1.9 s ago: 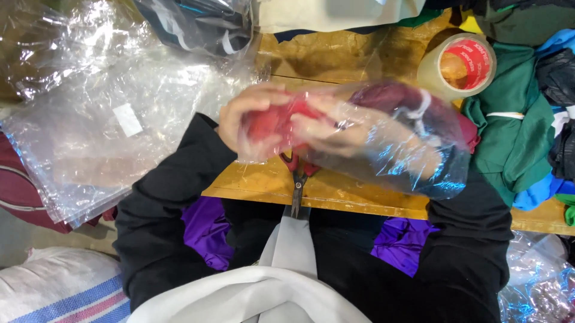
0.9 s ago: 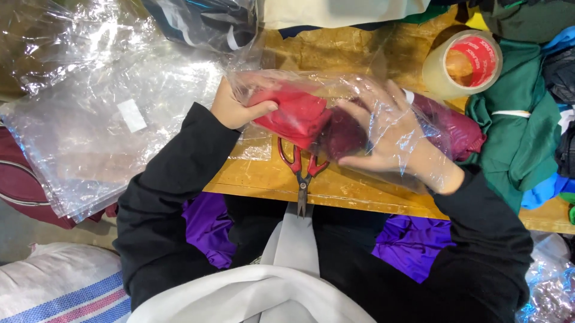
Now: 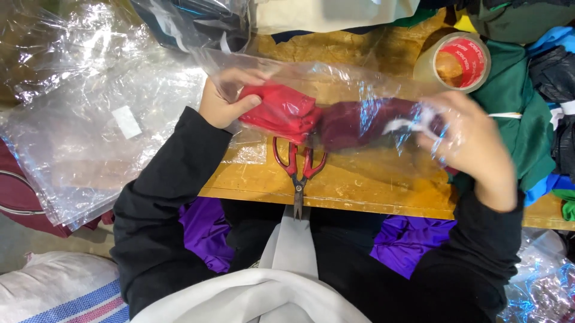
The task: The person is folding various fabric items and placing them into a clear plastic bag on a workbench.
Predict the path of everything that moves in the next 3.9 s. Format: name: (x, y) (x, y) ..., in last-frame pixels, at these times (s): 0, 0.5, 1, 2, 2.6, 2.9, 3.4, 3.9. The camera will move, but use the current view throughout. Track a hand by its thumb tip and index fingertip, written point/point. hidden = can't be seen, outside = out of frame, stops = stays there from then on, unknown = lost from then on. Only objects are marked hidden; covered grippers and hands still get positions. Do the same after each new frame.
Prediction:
clear plastic bag: (328, 109) (331, 100) (339, 101) (321, 101) (322, 102) (323, 101) (325, 104) (326, 108)
maroon fabric bundle with white tie: (391, 126) (474, 111) (434, 126) (345, 158) (348, 157) (353, 158) (441, 152) (476, 144)
left hand: (262, 96)/(262, 85) (257, 88)/(257, 80) (261, 87)/(260, 78) (265, 97)/(263, 84) (264, 96)/(264, 82) (265, 96)/(265, 83) (260, 93)/(261, 82) (241, 87)/(259, 87)
right hand: (423, 136)/(424, 96) (536, 123)/(534, 88) unknown

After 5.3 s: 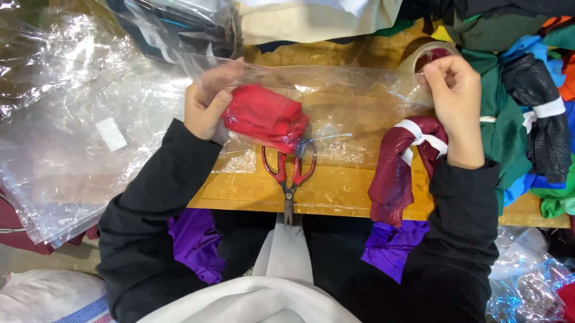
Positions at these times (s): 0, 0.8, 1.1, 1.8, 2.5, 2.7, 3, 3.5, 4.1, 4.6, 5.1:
maroon fabric bundle with white tie: (404, 154) (404, 154) (404, 154) (404, 154) (404, 154) (404, 154) (404, 154) (404, 154) (398, 153) (411, 143) (440, 100)
roll of clear packing tape: (429, 65) (429, 65) (429, 65) (429, 65) (431, 70) (442, 71) (535, 72) (532, 73) (524, 74) stops
left hand: (229, 91)/(239, 79) (220, 98)/(225, 94) (219, 96)/(226, 94) (213, 107)/(222, 101) (204, 99)/(214, 103) (207, 103)/(215, 107) (206, 101)/(214, 105) (206, 97)/(215, 102) (207, 92)/(215, 98) (203, 80)/(208, 91) (201, 89)/(210, 97)
right hand: (428, 64)/(425, 72) (433, 66)/(428, 71) (437, 70)/(434, 69) (447, 84)/(459, 70) (426, 104)/(433, 96) (448, 96)/(451, 91) (524, 99)/(540, 96) (494, 99)/(539, 85) (384, 166)/(432, 115) (416, 154)/(431, 113) (429, 110)/(455, 79)

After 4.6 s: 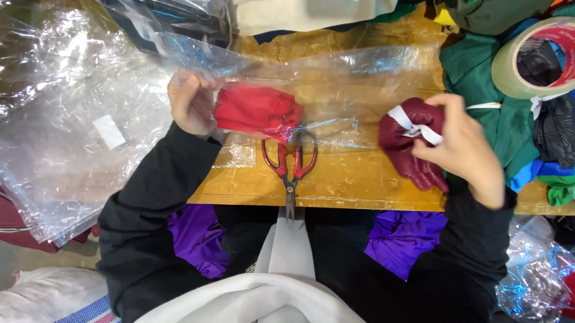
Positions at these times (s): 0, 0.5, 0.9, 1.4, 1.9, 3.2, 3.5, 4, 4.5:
clear plastic bag: (319, 99) (316, 98) (318, 99) (322, 104) (322, 104) (320, 111) (318, 109) (313, 120) (315, 123)
maroon fabric bundle with white tie: (413, 136) (444, 91) (432, 96) (429, 99) (416, 97) (439, 125) (423, 127) (388, 133) (361, 132)
left hand: (199, 77)/(204, 88) (197, 87)/(207, 95) (196, 89)/(205, 95) (199, 87)/(208, 94) (199, 85)/(207, 94) (199, 86)/(205, 94) (200, 83)/(207, 92) (209, 89)/(217, 100) (209, 85)/(222, 95)
right hand: (419, 147)/(435, 104) (432, 101)/(459, 69) (418, 112)/(436, 90) (428, 110)/(438, 101) (398, 113)/(429, 83) (430, 143)/(450, 93) (416, 145)/(420, 92) (392, 137)/(385, 108) (368, 148)/(366, 89)

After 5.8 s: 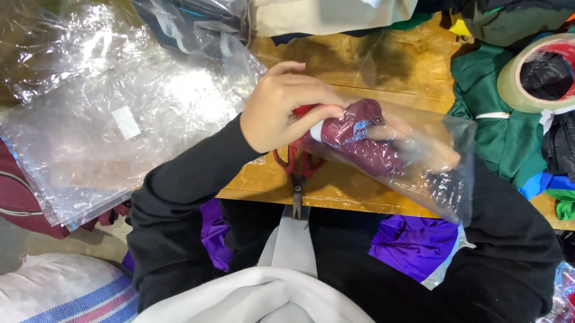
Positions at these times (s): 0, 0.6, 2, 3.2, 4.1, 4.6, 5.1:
clear plastic bag: (368, 144) (350, 126) (373, 137) (378, 138) (382, 146) (382, 147) (383, 136)
red fabric bundle: (304, 117) (285, 107) (299, 115) (298, 126) (283, 121) hidden hidden
maroon fabric bundle with white tie: (358, 135) (344, 124) (360, 126) (342, 119) (332, 124) (327, 126) (325, 118)
left hand: (339, 109)/(341, 112) (226, 76)/(210, 47) (289, 94)/(293, 95) (292, 106)/(297, 90) (308, 139)/(303, 92) (303, 136)/(299, 100) (301, 129)/(294, 91)
right hand: (367, 133)/(348, 128) (353, 119)/(346, 92) (370, 113)/(372, 111) (355, 123)/(355, 100) (351, 98)/(340, 94) (358, 91)/(350, 80) (384, 129)/(377, 105)

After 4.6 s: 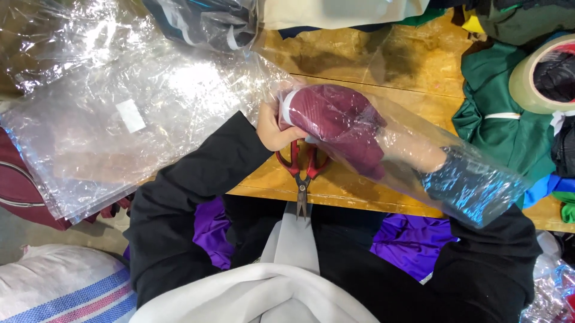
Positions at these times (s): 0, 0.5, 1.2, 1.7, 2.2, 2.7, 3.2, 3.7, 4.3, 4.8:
clear plastic bag: (391, 145) (390, 133) (379, 133) (378, 134) (367, 127) (365, 128) (371, 134) (370, 121) (374, 118) (376, 121)
maroon fabric bundle with white tie: (334, 123) (332, 114) (327, 112) (321, 111) (315, 105) (312, 105) (313, 104) (334, 86) stops
left hand: (310, 132)/(306, 96) (308, 125)/(302, 86) (304, 123)/(295, 76) (301, 123)/(303, 75) (302, 116)/(295, 60) (295, 112)/(292, 64) (289, 119)/(294, 71) (302, 88)/(276, 49) (308, 105)/(290, 59) (308, 114)/(297, 70)
right hand: (367, 87)/(359, 75) (391, 126)/(384, 102) (375, 144)/(375, 83) (324, 152)/(333, 104) (319, 150)/(326, 93) (310, 144)/(326, 92) (314, 140)/(319, 100) (347, 109)/(352, 73) (353, 129)/(355, 111) (354, 108)/(371, 108)

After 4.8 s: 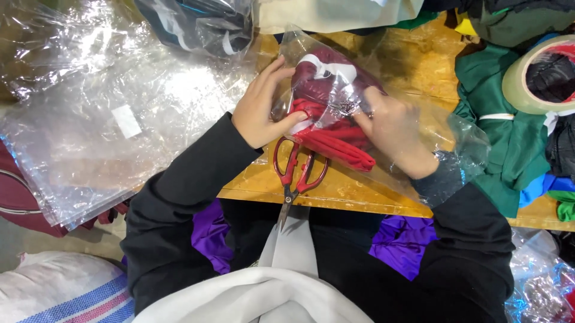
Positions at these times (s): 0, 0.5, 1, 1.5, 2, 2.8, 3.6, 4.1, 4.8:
clear plastic bag: (373, 121) (365, 125) (368, 124) (368, 120) (369, 122) (363, 127) stops
red fabric bundle: (328, 136) (323, 135) (321, 137) (324, 140) (349, 155) (326, 148) (341, 154) stops
left hand: (306, 114)/(294, 70) (303, 152)/(299, 72) (303, 152)/(298, 71) (304, 149)/(299, 70) (305, 148)/(301, 72) (308, 154)/(304, 74) (327, 160)/(335, 145) (326, 164)/(339, 152) (328, 154)/(334, 150)
right hand: (352, 108)/(368, 108) (338, 166)/(330, 114) (336, 139)/(338, 99) (327, 132)/(331, 130) (361, 147)/(336, 119) (324, 131)/(336, 128) (329, 150)/(340, 136) (342, 143)/(349, 128) (354, 121)/(350, 115)

